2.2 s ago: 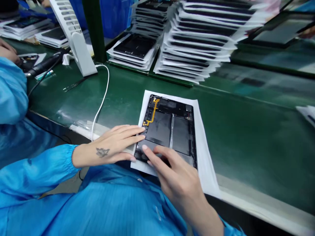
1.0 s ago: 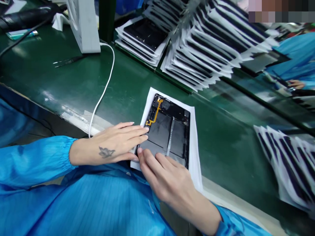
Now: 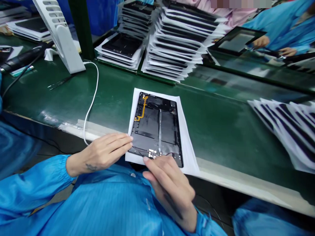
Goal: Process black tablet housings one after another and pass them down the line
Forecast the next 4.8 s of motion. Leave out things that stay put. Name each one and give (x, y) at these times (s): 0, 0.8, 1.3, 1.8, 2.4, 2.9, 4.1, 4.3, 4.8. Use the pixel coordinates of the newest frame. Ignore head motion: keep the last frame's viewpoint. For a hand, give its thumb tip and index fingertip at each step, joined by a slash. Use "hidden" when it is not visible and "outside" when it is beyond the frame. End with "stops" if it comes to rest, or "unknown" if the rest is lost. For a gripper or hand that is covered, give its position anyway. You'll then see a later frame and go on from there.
black tweezers: hidden (162, 156) (160, 157) (178, 172) (185, 191) (161, 186) (151, 182) stops
left hand: (123, 150)/(133, 146) (131, 153)/(139, 147) (126, 153)/(134, 149) (142, 155)/(146, 149) (123, 144)/(130, 142) (123, 144)/(133, 139) (116, 153)/(131, 150) (116, 153)/(130, 150) (118, 152)/(128, 150)
right hand: (147, 172)/(142, 160) (147, 148)/(139, 150) (145, 149)/(140, 152) (159, 159)/(152, 158) (164, 166)/(161, 160) (163, 169)/(150, 159) (153, 162)/(143, 161) (151, 163)/(144, 164) (153, 163)/(144, 163)

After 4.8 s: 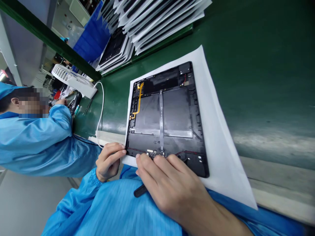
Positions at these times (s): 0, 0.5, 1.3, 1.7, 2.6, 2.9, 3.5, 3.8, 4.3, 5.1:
black tablet housing on white sheet: (161, 117) (161, 117) (161, 117) (161, 117) (161, 117) (161, 117) (161, 117) (161, 117) (161, 117) (89, 13)
black tweezers: (142, 189) (148, 194) hidden hidden hidden hidden hidden (136, 192) hidden hidden
left hand: (119, 155)/(126, 152) (120, 158)/(126, 154) (128, 153)/(130, 153) (130, 153)/(133, 152) (129, 158)/(135, 159) (127, 160)/(135, 160) (127, 156)/(130, 155) (127, 157)/(127, 156) (117, 150)/(122, 148) (73, 34)/(78, 38)
right hand: (142, 166)/(139, 166) (128, 194)/(125, 152) (137, 146)/(127, 141) (140, 149)/(133, 145) (130, 154)/(139, 156) (129, 157)/(137, 157) (156, 180)/(131, 168) (149, 210)/(129, 190) (146, 162)/(145, 169) (168, 123)/(154, 129)

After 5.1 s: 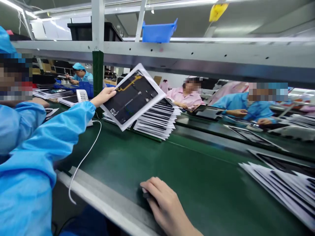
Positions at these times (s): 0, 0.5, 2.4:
black tablet housing on white sheet: (133, 96) (123, 110) hidden
stack of tablet housings with white sheets: (285, 193) (285, 193) outside
left hand: (120, 93)/(118, 95) (119, 100)/(116, 99) (178, 180)/(186, 186)
right hand: (152, 191)/(142, 191) (144, 194)/(136, 181) outside

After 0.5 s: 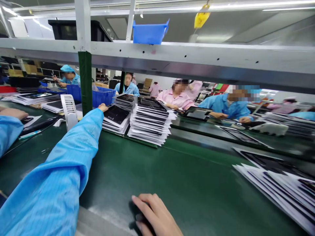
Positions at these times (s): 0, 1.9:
stack of tablet housings with white sheets: (281, 195) outside
left hand: (112, 104)/(109, 103) (178, 193)/(187, 200)
right hand: (142, 217)/(132, 202) outside

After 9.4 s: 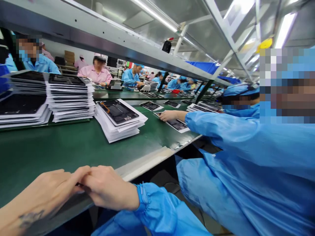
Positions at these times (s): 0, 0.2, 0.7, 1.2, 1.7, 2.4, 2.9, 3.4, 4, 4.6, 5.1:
black tablet housing on white sheet: (117, 111) (117, 111) (117, 111) (117, 111) (117, 109) (112, 107) (74, 155) (70, 162) stops
black tweezers: hidden hidden hidden hidden hidden hidden (120, 162) (76, 197) (81, 189) (57, 206) (52, 211)
left hand: (79, 184)/(87, 179) (72, 186)/(83, 172) (31, 193)/(43, 167) (42, 191)/(59, 169) (68, 159)/(79, 149) (109, 110)/(110, 115) (55, 148)/(59, 146) (31, 183)/(39, 181) (31, 198)/(35, 206) (28, 202)/(34, 196) (28, 202)/(31, 203)
right hand: (83, 190)/(81, 188) (81, 184)/(73, 187) (121, 116)/(120, 115) (118, 125)/(116, 120) (119, 120)/(118, 116) (118, 116)/(118, 117) (118, 156)/(98, 161) (61, 200)/(45, 199) (73, 190)/(58, 188) (55, 196)/(38, 206) (51, 196)/(30, 200)

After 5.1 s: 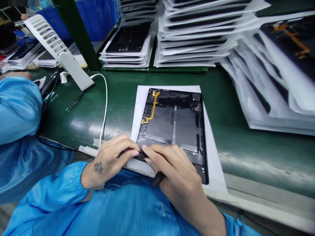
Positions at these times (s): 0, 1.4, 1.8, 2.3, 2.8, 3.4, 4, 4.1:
black tweezers: (158, 178) (148, 183) (148, 185) (149, 185) (147, 176) (149, 176) (150, 173) (151, 174)
left hand: (137, 151)/(139, 153) (123, 158)/(134, 150) (131, 151)/(136, 152) (124, 159)/(138, 160) (128, 160)/(139, 159) (132, 149)/(137, 146) (135, 152)/(140, 153) (133, 151)/(139, 153)
right hand: (154, 158)/(140, 152) (155, 166)/(139, 153) (152, 167)/(138, 156) (153, 169)/(143, 161) (155, 164)/(145, 164) (150, 156)/(143, 164) (149, 153)/(143, 162) (151, 154)/(142, 157)

